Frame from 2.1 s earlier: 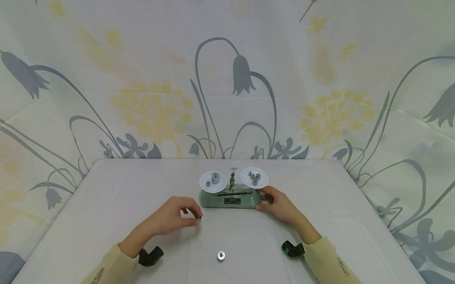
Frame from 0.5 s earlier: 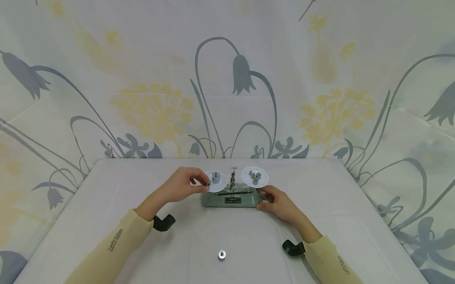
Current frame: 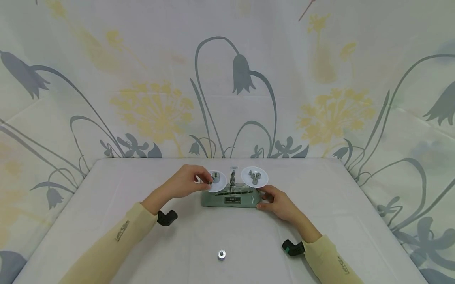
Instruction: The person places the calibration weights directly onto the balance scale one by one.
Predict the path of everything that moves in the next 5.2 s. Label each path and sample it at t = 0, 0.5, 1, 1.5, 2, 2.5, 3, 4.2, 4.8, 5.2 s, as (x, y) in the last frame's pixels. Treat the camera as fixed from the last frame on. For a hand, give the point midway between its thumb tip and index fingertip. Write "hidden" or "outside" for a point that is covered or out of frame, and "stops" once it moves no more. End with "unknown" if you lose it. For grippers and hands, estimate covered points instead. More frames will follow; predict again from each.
left hand: (213, 184) (215, 184) (213, 183) (210, 185) (209, 196) (212, 211) (217, 226) (226, 256) stops

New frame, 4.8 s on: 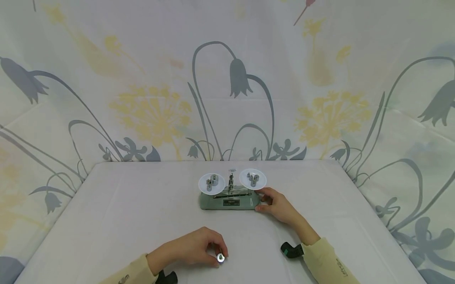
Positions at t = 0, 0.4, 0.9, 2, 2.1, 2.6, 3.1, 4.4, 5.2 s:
larger silver calibration weight: (220, 258) (222, 257) (221, 256) (216, 232) (215, 230) (212, 215) (211, 198) (212, 184) (213, 185)
left hand: (226, 259) (227, 258) (226, 257) (220, 233) (219, 230) (216, 214) (216, 199) (216, 186) (217, 188)

